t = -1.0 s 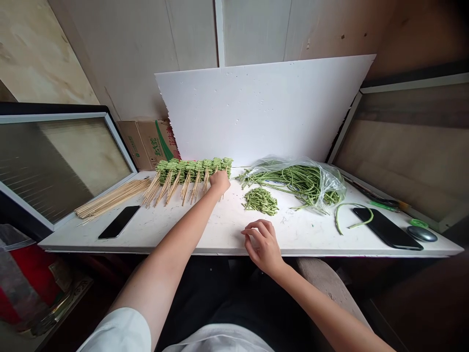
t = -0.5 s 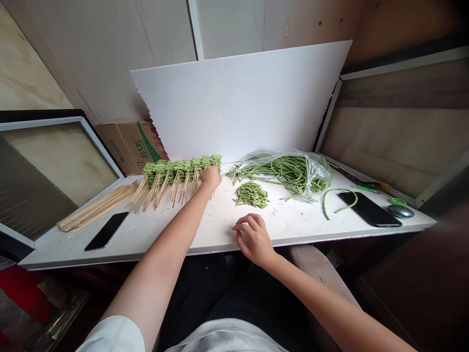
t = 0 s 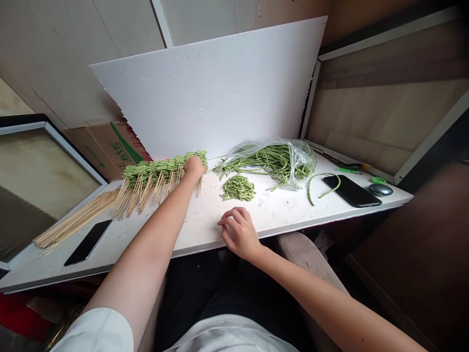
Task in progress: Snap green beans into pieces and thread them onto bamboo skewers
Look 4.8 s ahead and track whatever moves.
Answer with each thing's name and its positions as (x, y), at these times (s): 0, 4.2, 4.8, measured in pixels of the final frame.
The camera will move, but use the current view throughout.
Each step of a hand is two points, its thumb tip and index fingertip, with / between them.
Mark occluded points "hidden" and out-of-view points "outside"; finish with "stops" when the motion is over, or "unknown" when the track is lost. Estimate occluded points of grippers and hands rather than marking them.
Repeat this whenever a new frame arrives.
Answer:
left hand: (205, 169)/(200, 167) (197, 163)/(198, 167) (178, 169)/(178, 171)

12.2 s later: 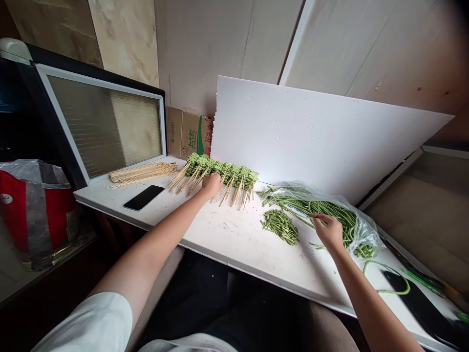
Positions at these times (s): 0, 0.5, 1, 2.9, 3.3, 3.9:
left hand: (221, 182)/(218, 187) (221, 180)/(219, 184) (235, 188)/(230, 187) unknown

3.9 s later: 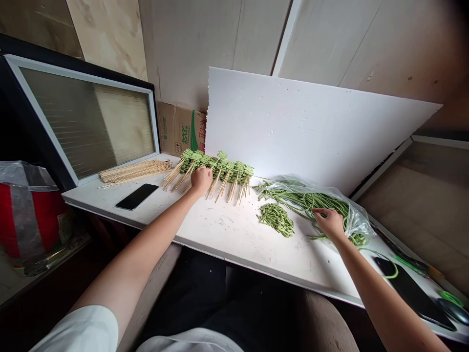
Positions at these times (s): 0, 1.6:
left hand: (210, 171)/(210, 178) (195, 172)/(195, 178)

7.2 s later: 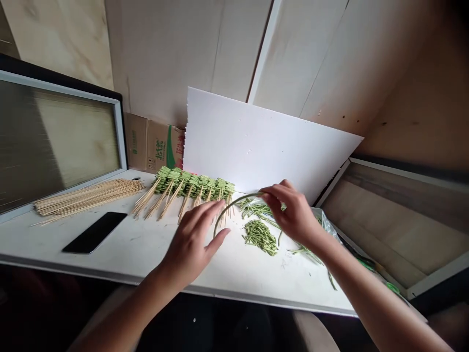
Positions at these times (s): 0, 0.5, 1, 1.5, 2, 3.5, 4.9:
long green bean: (253, 195) (224, 218) (223, 229) (204, 242) (196, 248) (188, 253) (190, 250)
left hand: (225, 230)/(229, 205) (194, 215)/(206, 215) (198, 226)/(204, 228) (191, 240)/(195, 245) (261, 266)/(266, 239) (251, 257)/(249, 259) (244, 252)/(243, 246)
right hand: (264, 195)/(256, 198) (253, 233)/(249, 222) (288, 244)/(280, 241) (272, 256)/(264, 242) (250, 262)/(257, 235) (254, 265)/(252, 261) (247, 267)/(245, 245)

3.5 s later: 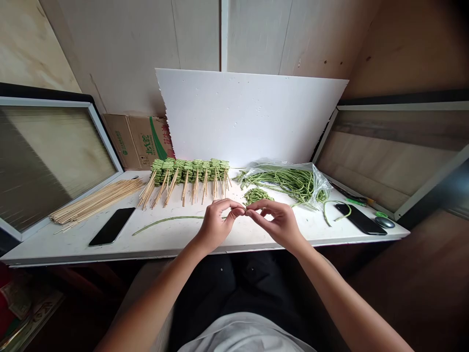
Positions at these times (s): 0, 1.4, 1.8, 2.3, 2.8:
left hand: (245, 208)/(245, 212) (241, 208)/(240, 205) (246, 213)/(242, 208) (246, 213)/(250, 209) (238, 218)/(245, 224)
right hand: (249, 213)/(247, 212) (244, 217)/(241, 203) (251, 209)/(247, 208) (250, 212)/(249, 210) (253, 215)/(248, 221)

